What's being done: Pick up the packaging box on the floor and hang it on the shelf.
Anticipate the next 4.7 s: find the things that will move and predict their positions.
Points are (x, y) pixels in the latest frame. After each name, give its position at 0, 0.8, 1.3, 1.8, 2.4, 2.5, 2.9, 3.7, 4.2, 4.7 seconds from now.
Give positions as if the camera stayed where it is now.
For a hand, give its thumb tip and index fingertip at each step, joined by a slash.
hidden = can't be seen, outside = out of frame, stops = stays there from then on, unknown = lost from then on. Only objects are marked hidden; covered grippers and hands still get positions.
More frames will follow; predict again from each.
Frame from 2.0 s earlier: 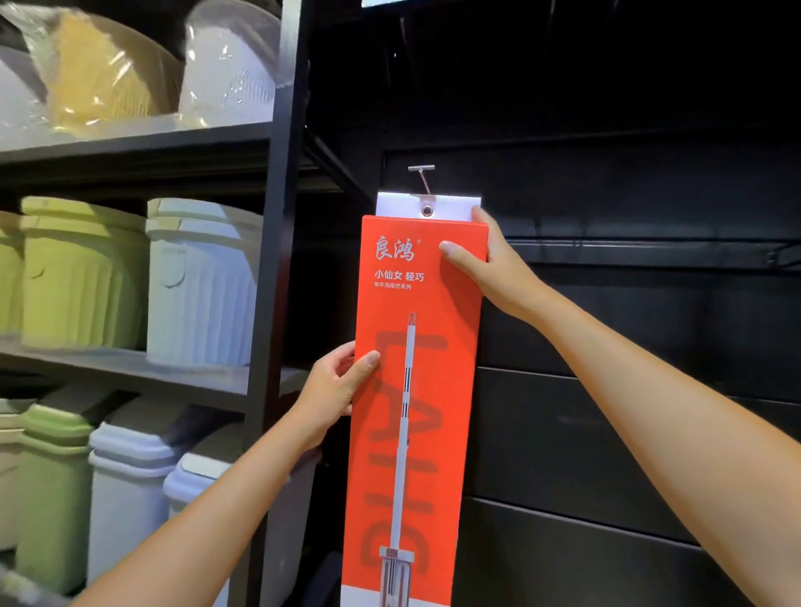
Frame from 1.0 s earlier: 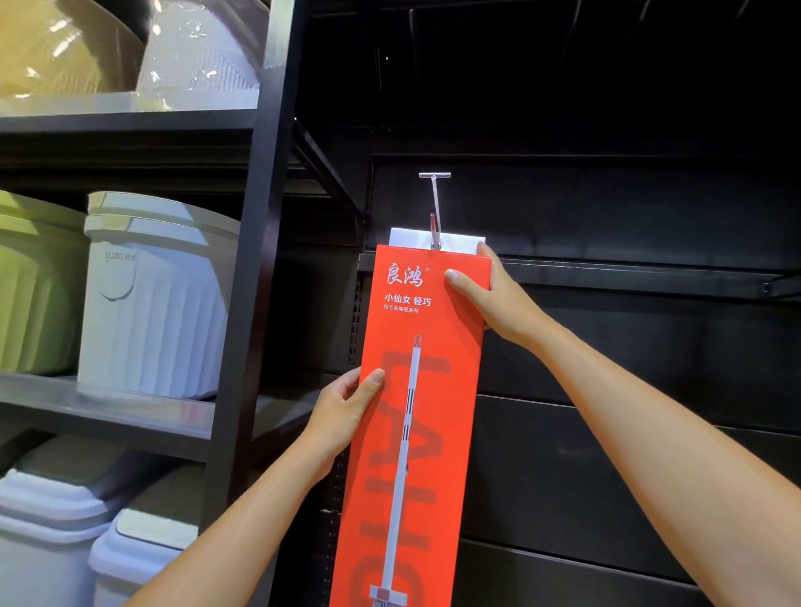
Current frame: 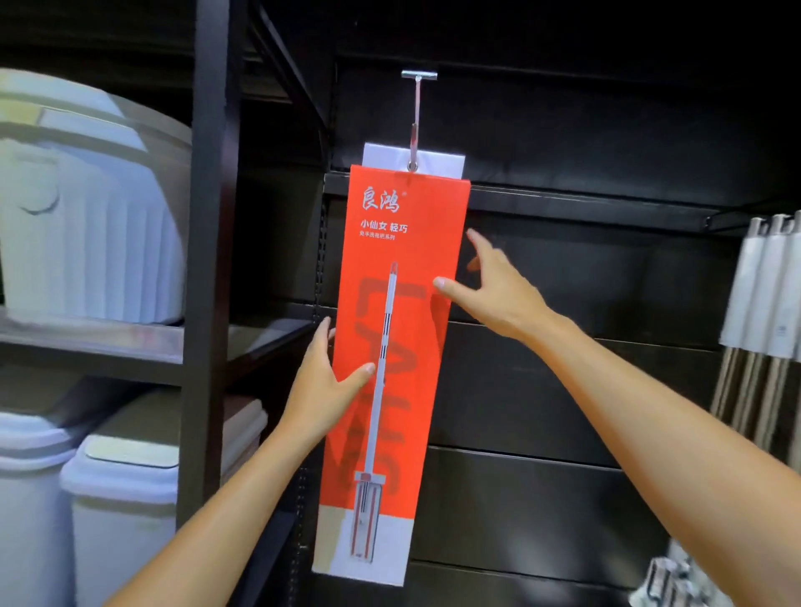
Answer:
left hand: (377, 367)/(332, 319) outside unknown
right hand: (440, 287)/(472, 236) outside unknown

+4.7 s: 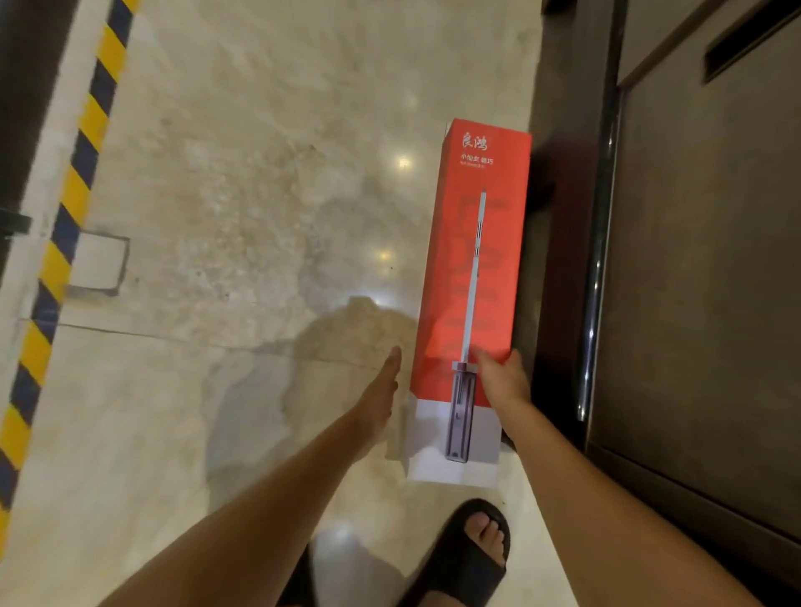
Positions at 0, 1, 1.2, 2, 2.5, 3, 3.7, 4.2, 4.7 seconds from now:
red mop packaging box: (468, 300) (383, 321) (324, 343) hidden hidden hidden hidden hidden hidden
left hand: (394, 350)/(404, 354) (314, 363)/(351, 387) (230, 299)/(294, 326) unknown
right hand: (471, 345)/(498, 351) (403, 372)/(423, 361) (372, 443)/(393, 407) unknown

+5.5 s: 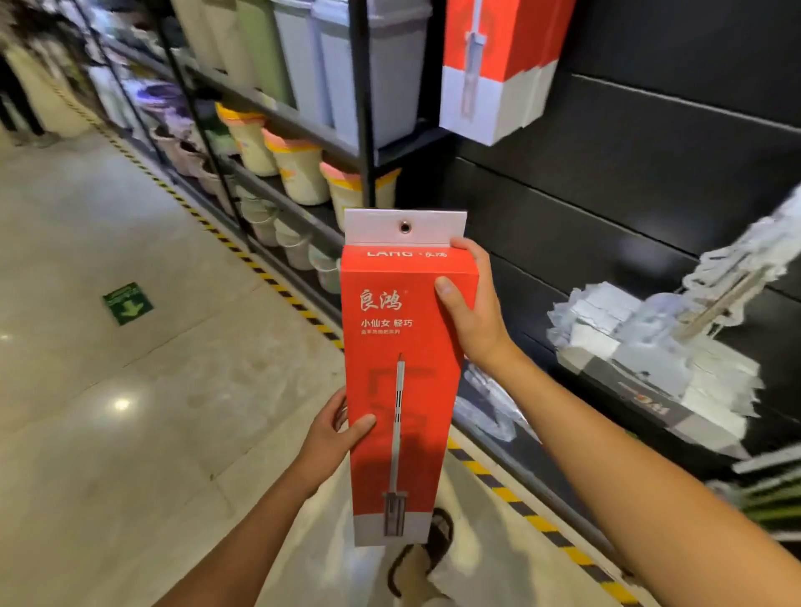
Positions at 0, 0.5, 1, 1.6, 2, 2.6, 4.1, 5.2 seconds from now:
red mop packaging box: (403, 394) (473, 223) (453, 71) outside outside outside outside outside
left hand: (383, 406)/(371, 379) (446, 245)/(439, 231) (430, 75)/(430, 75) outside outside outside outside outside
right hand: (445, 268)/(462, 236) (525, 97)/(544, 75) outside outside outside outside outside outside

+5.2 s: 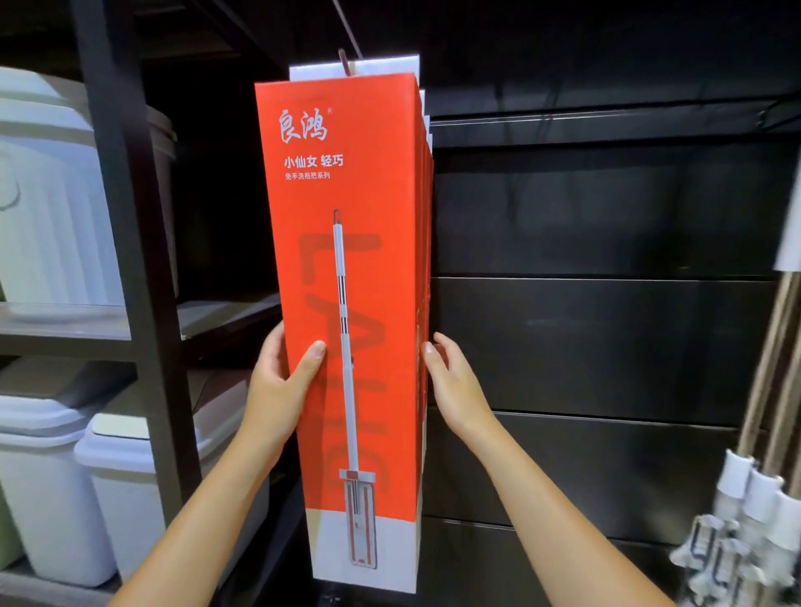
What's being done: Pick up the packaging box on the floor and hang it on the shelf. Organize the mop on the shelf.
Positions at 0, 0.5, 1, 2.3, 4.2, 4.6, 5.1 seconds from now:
bunch of white flat mops with steel handles: (766, 419) (766, 419) (766, 419) (735, 387) (686, 440) (672, 444) (681, 474)
left hand: (327, 343)/(304, 315) (399, 445)/(358, 369) (759, 561)/(708, 464) outside/(778, 286) (736, 416)/(741, 424) (741, 461)/(711, 468) outside
right hand: (429, 341)/(435, 329) (546, 421)/(548, 376) outside outside/(789, 328) (755, 417)/(714, 418) (737, 464)/(701, 469) outside

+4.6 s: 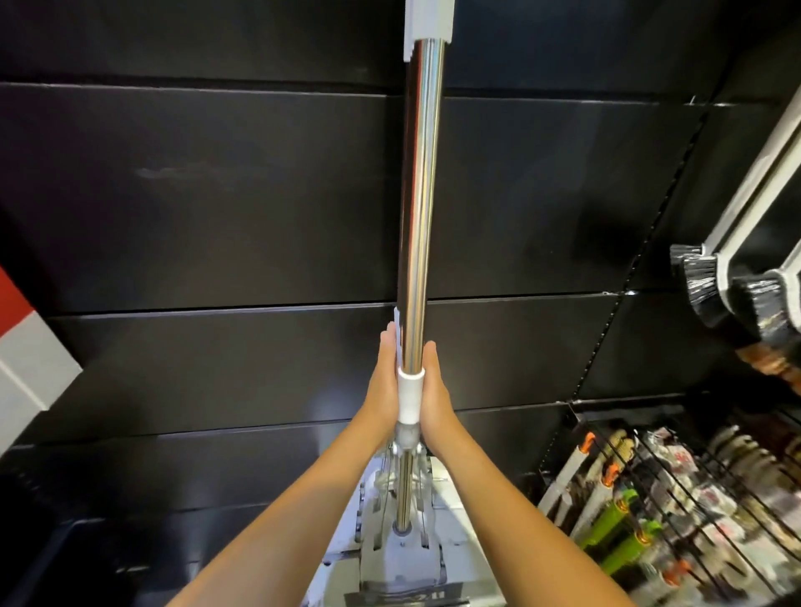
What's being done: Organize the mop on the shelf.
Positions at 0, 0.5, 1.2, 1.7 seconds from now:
bunch of white flat mops with steel handles: (412, 319) (420, 347) (420, 366) (416, 369)
left hand: (403, 348)/(410, 349) (352, 600)/(340, 514) (319, 528)/(314, 528) (346, 555)/(315, 510)
right hand: (417, 347)/(394, 353) (455, 585)/(455, 505) (469, 517)/(474, 503) (449, 567)/(465, 500)

